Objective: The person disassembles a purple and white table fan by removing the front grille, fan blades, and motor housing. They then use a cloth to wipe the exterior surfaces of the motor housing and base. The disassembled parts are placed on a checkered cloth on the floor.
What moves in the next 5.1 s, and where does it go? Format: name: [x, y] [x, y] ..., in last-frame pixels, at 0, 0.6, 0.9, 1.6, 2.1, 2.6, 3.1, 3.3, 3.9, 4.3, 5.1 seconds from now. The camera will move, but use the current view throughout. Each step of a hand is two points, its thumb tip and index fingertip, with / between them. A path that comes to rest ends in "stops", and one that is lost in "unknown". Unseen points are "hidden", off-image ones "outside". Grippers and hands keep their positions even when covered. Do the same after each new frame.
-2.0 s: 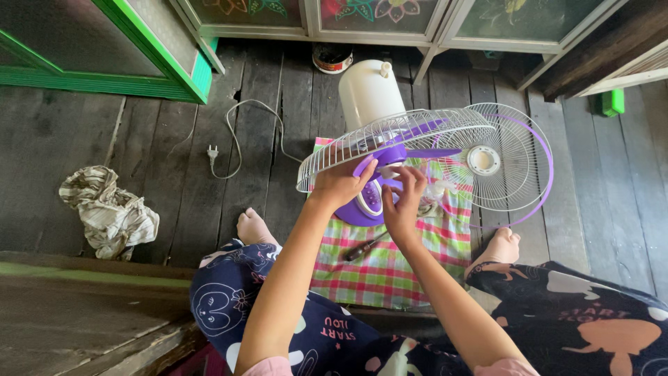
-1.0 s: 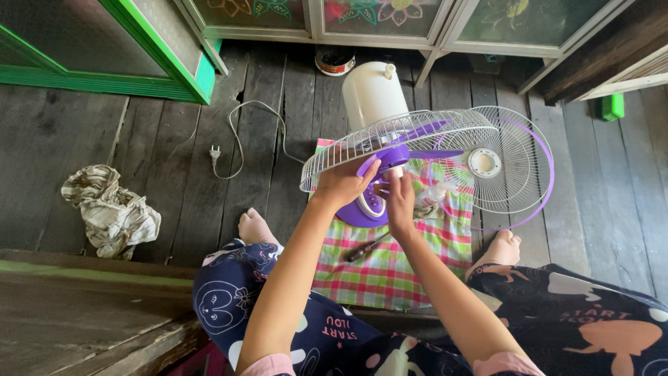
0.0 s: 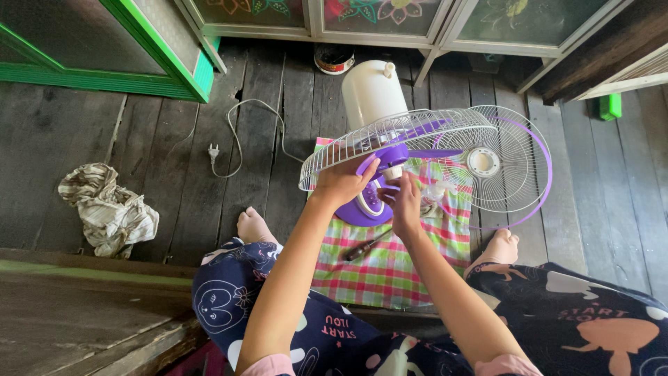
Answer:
purple fan blade: [391, 156] [391, 157] [392, 156] [393, 156] [396, 153] [405, 145] [398, 170] [395, 165] [390, 155] [389, 167] [411, 178]
white round blade cap: [394, 173] [392, 173] [393, 174] [388, 184] [409, 220] hidden hidden hidden [398, 245] stops
left hand: [377, 161]/[375, 152] [377, 161]/[376, 153] [378, 161]/[375, 154] [378, 163]/[376, 155] [379, 162]/[376, 150] [377, 167]/[370, 168] [337, 187]/[303, 165] [378, 173]/[379, 149] [378, 172]/[372, 151] [378, 182]/[375, 158] [391, 195]/[400, 169]
right hand: [405, 175]/[394, 175] [405, 172]/[391, 175] [389, 187]/[407, 167] [403, 178]/[384, 176] [418, 210]/[407, 208] [412, 241]/[412, 244] [397, 233]/[409, 224] [384, 204]/[405, 186] [391, 175]/[394, 157] [387, 176]/[393, 166] [394, 194]/[400, 181]

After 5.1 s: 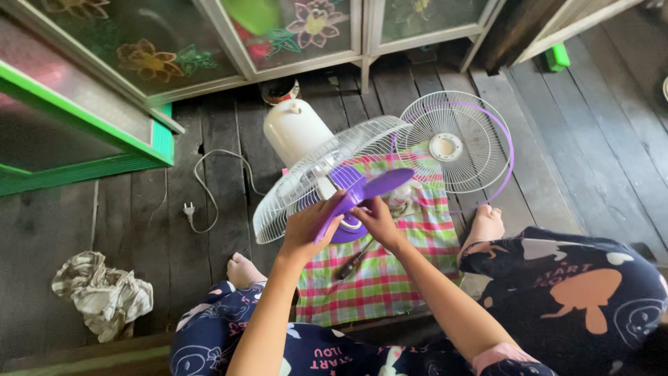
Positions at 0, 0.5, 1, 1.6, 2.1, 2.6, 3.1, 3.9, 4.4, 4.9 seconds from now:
purple fan blade: [358, 193] [411, 184] [465, 157] [448, 151] [442, 143] stops
left hand: [341, 217]/[341, 190] [412, 199]/[400, 188] [406, 185]/[401, 171] [355, 210]/[355, 202] [344, 208]/[344, 195] [319, 217]/[323, 201] [268, 191]/[259, 169] [258, 189]/[260, 171] stops
right hand: [353, 209]/[356, 194] [399, 211]/[391, 206] [455, 173]/[454, 172] [438, 174]/[443, 164] [424, 180]/[421, 179] [328, 179]/[335, 166] [322, 169]/[335, 164] [318, 172]/[329, 153] [335, 160]/[330, 158] [322, 166]/[329, 160]

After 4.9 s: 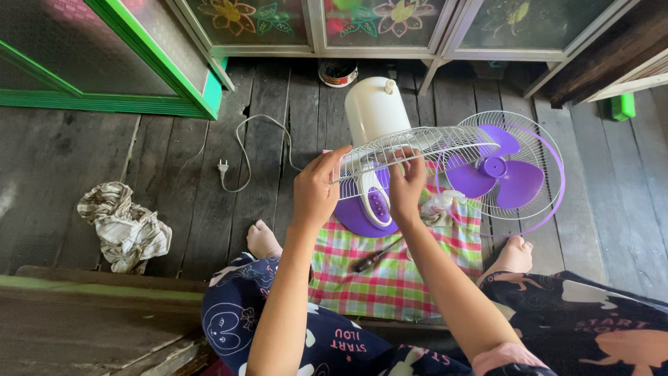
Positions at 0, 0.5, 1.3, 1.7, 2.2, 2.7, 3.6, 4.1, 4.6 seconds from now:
right hand: [389, 158]/[398, 153] [404, 157]/[389, 159] [409, 156]/[397, 157] [423, 157]/[419, 157] [413, 158]/[402, 162] [415, 160]/[406, 165] [431, 156]/[425, 153] [408, 153]/[383, 154] [399, 159]/[404, 158]

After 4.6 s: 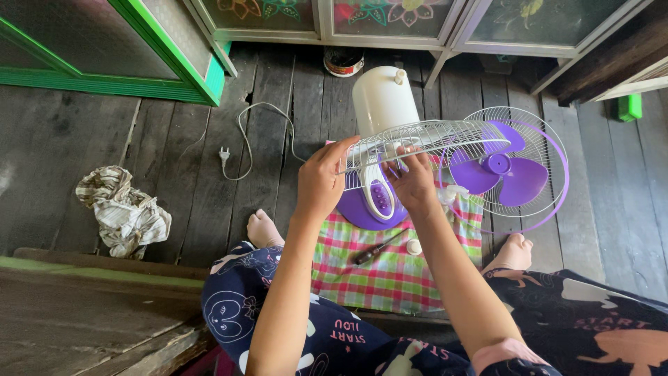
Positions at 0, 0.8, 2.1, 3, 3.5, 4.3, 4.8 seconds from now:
white rear wire grille: [406, 145] [406, 145] [411, 156] [424, 170] [418, 157] [420, 159] [423, 188]
white notched lock nut: [400, 151] [400, 152] [407, 165] [417, 179] [409, 262] [407, 252] [402, 254]
left hand: [346, 152]/[356, 137] [348, 150]/[356, 137] [350, 157]/[359, 144] [354, 171]/[369, 153] [342, 171]/[355, 149] [343, 165]/[351, 150] [343, 194]/[351, 180]
right hand: [405, 151]/[409, 151] [416, 152]/[397, 152] [397, 174]/[416, 155] [408, 184]/[413, 173] [407, 263]/[416, 245] [401, 249]/[406, 238] [423, 212]/[433, 198]

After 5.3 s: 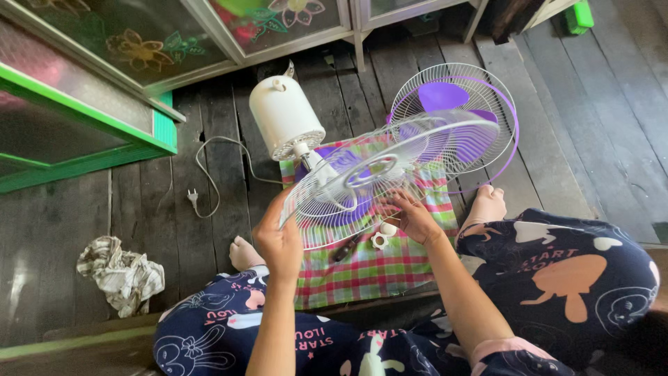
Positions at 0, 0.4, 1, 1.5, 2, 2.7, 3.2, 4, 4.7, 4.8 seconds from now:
white rear wire grille: [381, 169] [423, 110] [404, 86] [362, 100] [339, 99] stops
clear spray bottle: [398, 175] [398, 175] [398, 175] [398, 175] [398, 175] [392, 176] [393, 175] [368, 188] [300, 202] [299, 201]
small grey wiping cloth: [393, 192] [393, 192] [393, 192] [393, 192] [393, 192] [381, 202] [381, 200] [259, 165] [236, 159] [234, 160]
left hand: [293, 209]/[294, 188] [339, 148]/[328, 118] [357, 159]/[335, 147] [342, 168]/[320, 165] [347, 172]/[329, 171] [387, 226]/[389, 217] [375, 210]/[376, 209] [282, 163]/[277, 150] [271, 151]/[262, 141] [272, 152]/[261, 140]
right hand: [399, 197]/[392, 190] [429, 180]/[426, 177] [445, 145]/[435, 146] [429, 191]/[424, 191] [396, 218]/[392, 204] [385, 195]/[394, 176] [388, 191]/[393, 181] [376, 166]/[374, 143] [308, 144]/[304, 148] [306, 144]/[304, 147]

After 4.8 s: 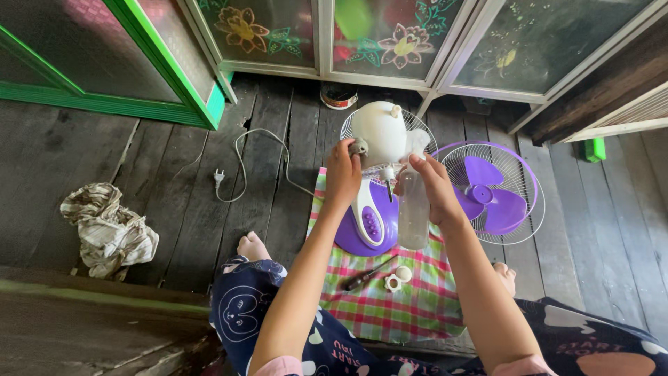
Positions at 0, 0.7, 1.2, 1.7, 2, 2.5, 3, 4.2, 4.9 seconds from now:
clear spray bottle: [413, 202] [426, 239] [426, 252] stops
small grey wiping cloth: [359, 148] [378, 131] [362, 134] [392, 134] [403, 152] [412, 134] [404, 129] hidden [401, 129]
left hand: [357, 156]/[352, 142] [376, 143]/[371, 123] [356, 150]/[355, 131] [370, 149]/[369, 133] [378, 150]/[368, 126] [402, 153]/[363, 114] [398, 157]/[360, 116] [404, 155]/[361, 118] [397, 158]/[358, 119]
right hand: [414, 158]/[403, 160] [426, 232]/[444, 217] [419, 262]/[441, 240] [384, 161]/[382, 139] [414, 154]/[412, 140] [411, 140]/[406, 121] [397, 133]/[410, 98] [393, 91]/[382, 97] [402, 148]/[402, 134]

